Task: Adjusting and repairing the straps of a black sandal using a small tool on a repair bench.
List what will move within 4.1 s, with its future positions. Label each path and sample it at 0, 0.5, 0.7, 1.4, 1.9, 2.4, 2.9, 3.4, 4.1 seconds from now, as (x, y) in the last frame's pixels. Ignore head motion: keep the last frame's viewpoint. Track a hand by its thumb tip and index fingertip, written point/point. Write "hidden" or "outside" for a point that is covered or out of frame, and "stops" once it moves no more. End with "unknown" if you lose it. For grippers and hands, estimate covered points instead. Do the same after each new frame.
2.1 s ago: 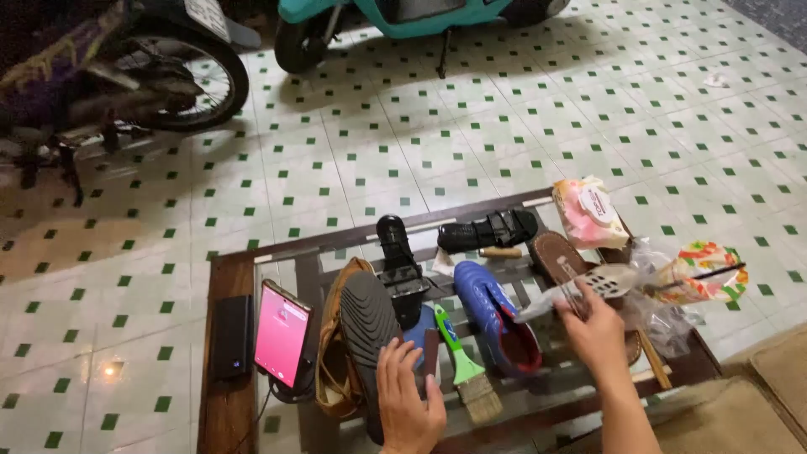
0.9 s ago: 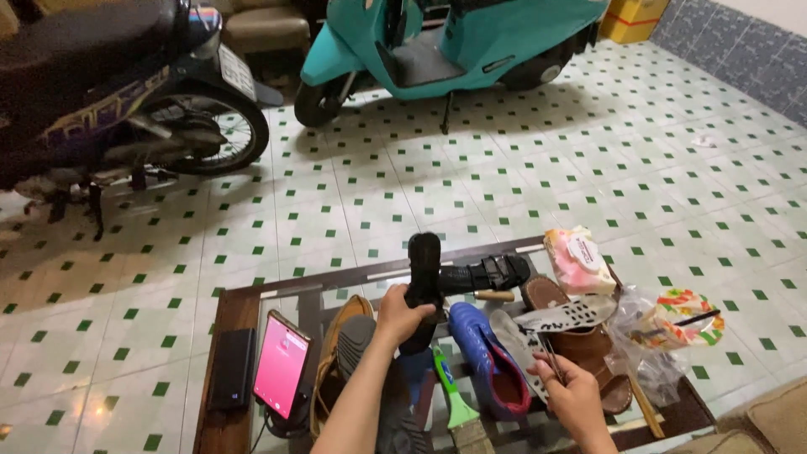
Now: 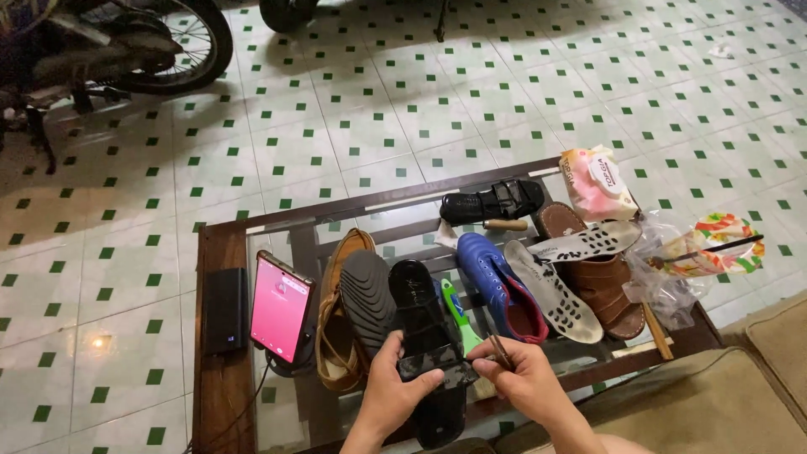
black strappy sandal: (429, 353) (437, 349) (440, 350) (444, 353) (447, 364) (439, 359) (449, 356) (440, 381) (437, 381)
small metal tweezers: (502, 353) (507, 347) (505, 345) (503, 349) (509, 374) (509, 382) (508, 390) (508, 398) (521, 378)
left hand: (440, 368)/(405, 328) (448, 362)/(426, 330) (452, 362)/(434, 334) (436, 349)/(433, 321) (444, 368)/(473, 353) (430, 350)/(448, 330) (450, 379)/(437, 313) (443, 401)/(445, 332) (444, 382)/(443, 331)
right hand: (476, 362)/(471, 363) (481, 348)/(469, 342) (485, 344)/(468, 340) (489, 361)/(465, 339) (465, 381)/(458, 361) (455, 387)/(456, 383) (468, 385)/(469, 384) (472, 434)/(479, 427) (486, 406)/(502, 412)

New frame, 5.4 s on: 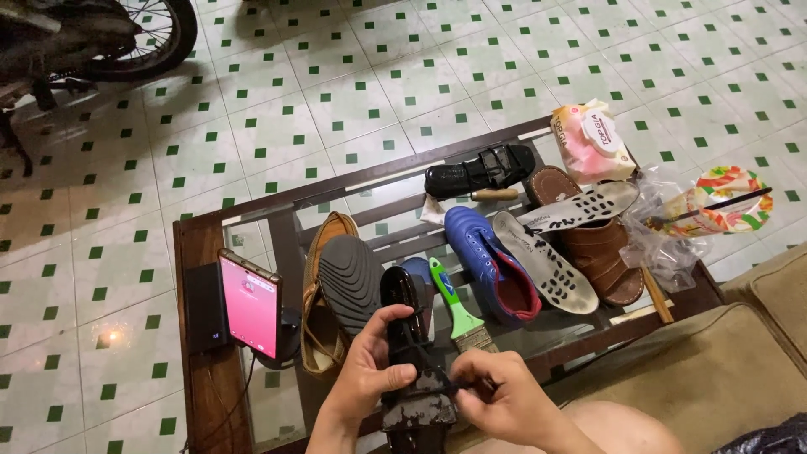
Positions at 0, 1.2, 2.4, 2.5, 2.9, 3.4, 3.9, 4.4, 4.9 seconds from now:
black strappy sandal: (414, 373) (405, 369) (400, 369) (402, 370) (404, 371) (404, 371) (407, 372) (398, 367) (401, 370)
small metal tweezers: hidden (494, 368) hidden hidden (500, 358) (482, 374) (472, 379) (483, 367) (501, 371)
left hand: (417, 368)/(413, 313) (407, 361)/(402, 310) (400, 358)/(391, 308) (401, 364)/(395, 311) (400, 365)/(395, 313) (404, 366)/(399, 315) (406, 367)/(401, 314) (396, 357)/(389, 304) (396, 368)/(392, 313)
right hand: (462, 394)/(458, 389) (456, 382)/(448, 370) (481, 390)/(469, 405) (478, 369)/(464, 376) (468, 392)/(460, 402) (440, 395)/(441, 399) (445, 392)/(454, 407) (462, 375)/(452, 378) (490, 406)/(484, 410)

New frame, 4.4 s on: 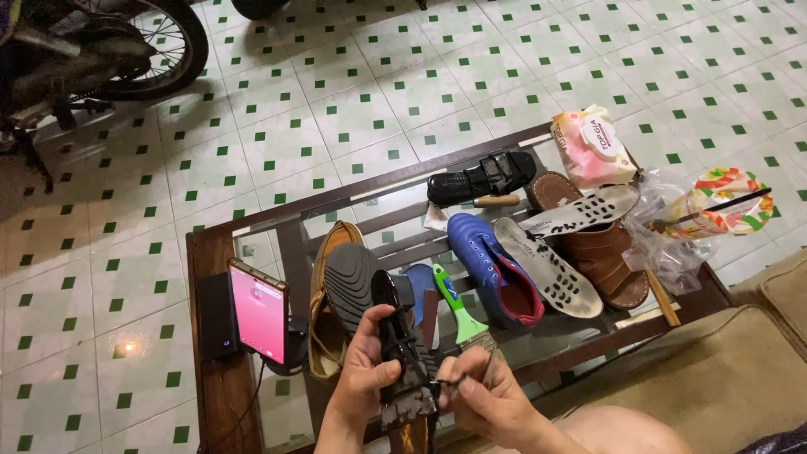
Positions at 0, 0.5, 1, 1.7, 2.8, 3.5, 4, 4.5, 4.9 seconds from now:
small metal tweezers: (485, 371) (503, 375) (483, 364) (486, 373) hidden hidden hidden (470, 388) (471, 383)
left hand: (400, 362)/(393, 310) (400, 373)/(396, 319) (400, 388)/(398, 334) (392, 378)/(392, 323) (411, 378)/(406, 326) (404, 367)/(401, 316) (387, 352)/(387, 307) (402, 359)/(407, 314) (406, 362)/(408, 316)
right hand: (465, 379)/(455, 382) (493, 410)/(487, 413) (465, 365)/(455, 374) (459, 382)/(451, 387) (452, 385)/(448, 365) (440, 395)/(443, 395) unknown

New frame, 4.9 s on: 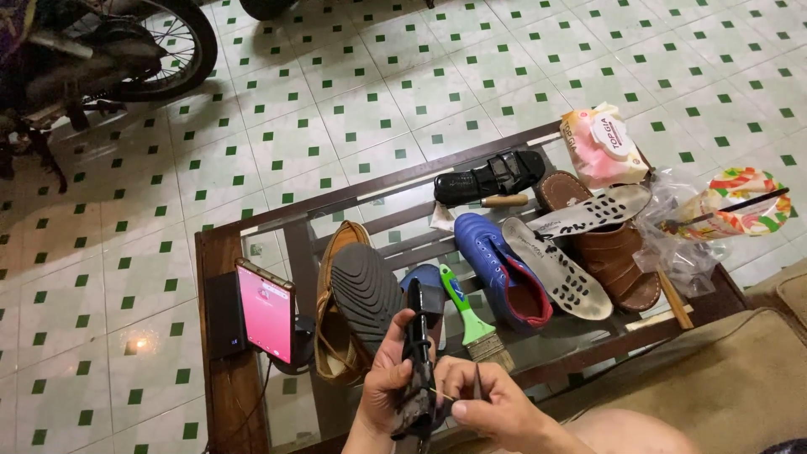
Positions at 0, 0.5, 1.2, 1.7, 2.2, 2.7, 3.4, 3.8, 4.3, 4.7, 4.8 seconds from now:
black strappy sandal: (419, 372) (414, 375) (414, 376) (397, 371) (406, 372) (398, 365) (397, 369) (408, 363) (427, 369) stops
left hand: (411, 361)/(414, 315) (407, 371)/(407, 321) (409, 366)/(405, 317) (393, 359)/(388, 311) (401, 360)/(394, 312) (391, 356)/(381, 306) (393, 357)/(385, 309) (401, 358)/(392, 309) (423, 370)/(418, 322) (421, 356)/(413, 314) (422, 355)/(414, 313)
right hand: (452, 403)/(459, 407) (442, 406)/(444, 393) (445, 400)/(443, 400) (460, 435)/outside (445, 388)/(444, 409) (463, 385)/(457, 389) (441, 400)/(431, 381) (450, 385)/(444, 371) (461, 369)/(449, 372) (454, 364)/(442, 363) (459, 361)/(443, 356)

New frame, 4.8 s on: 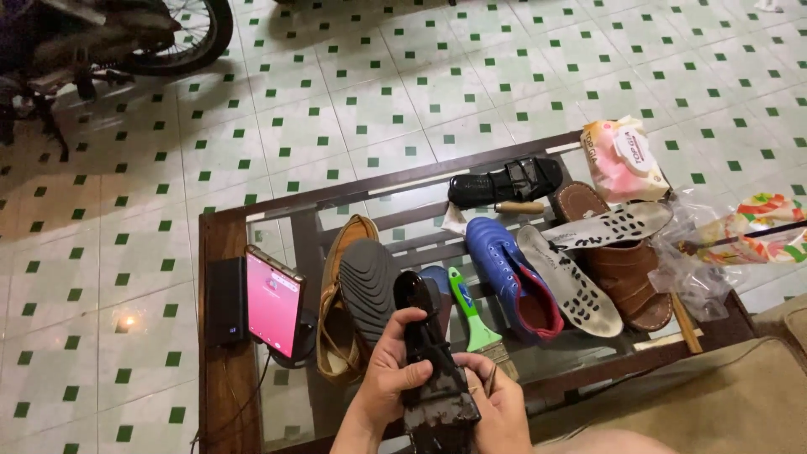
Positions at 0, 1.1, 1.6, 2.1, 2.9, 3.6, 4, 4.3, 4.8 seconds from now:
black strappy sandal: (430, 371) (401, 367) (416, 375) (427, 370) (421, 368) (404, 364) (414, 372) stops
left hand: (430, 361)/(423, 316) (394, 343)/(403, 301) (406, 347)/(419, 306) (423, 346)/(423, 304) (417, 346)/(423, 302) (395, 338)/(403, 298) (406, 344)/(415, 304) (415, 347)/(421, 305) (406, 345)/(417, 304)
right hand: (465, 368)/(448, 363) (496, 410)/(502, 429) (440, 392)/(434, 382) (468, 367)/(479, 378) (451, 388)/(483, 405) (520, 387)/(526, 376) (436, 389)/(436, 386) (442, 377)/(449, 386) (456, 369)/(439, 367)

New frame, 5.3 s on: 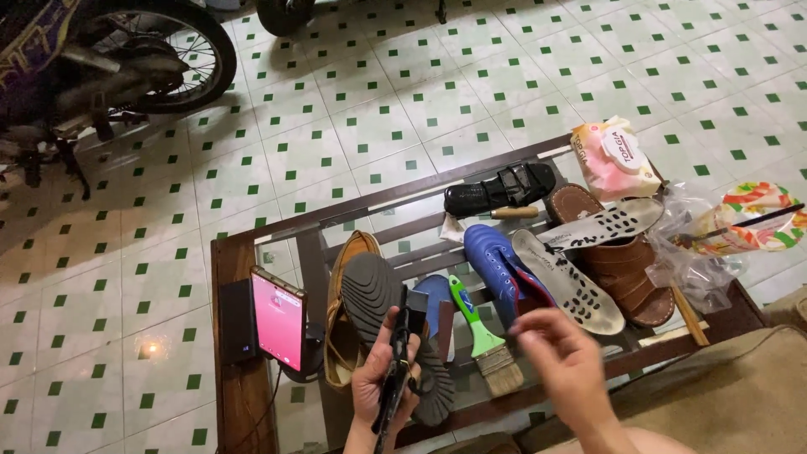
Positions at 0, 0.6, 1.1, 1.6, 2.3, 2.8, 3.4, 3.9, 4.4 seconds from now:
black strappy sandal: (398, 367) (424, 379) (453, 381) (449, 380) (456, 367) (452, 361) stops
left hand: (386, 346)/(396, 308) (418, 355)/(422, 316) (422, 396)/(434, 329) (467, 393)/(445, 380) (456, 355)/(455, 356) (452, 348)/(458, 339) (440, 342)/(445, 371) stops
right hand: (522, 337)/(516, 330) (446, 383)/(453, 390) (476, 370)/(484, 394) (474, 376)/(481, 396) (478, 358)/(470, 384) (475, 365)/(474, 349) (480, 387)/(487, 385) (477, 376)/(488, 375) (473, 376)/(452, 354)

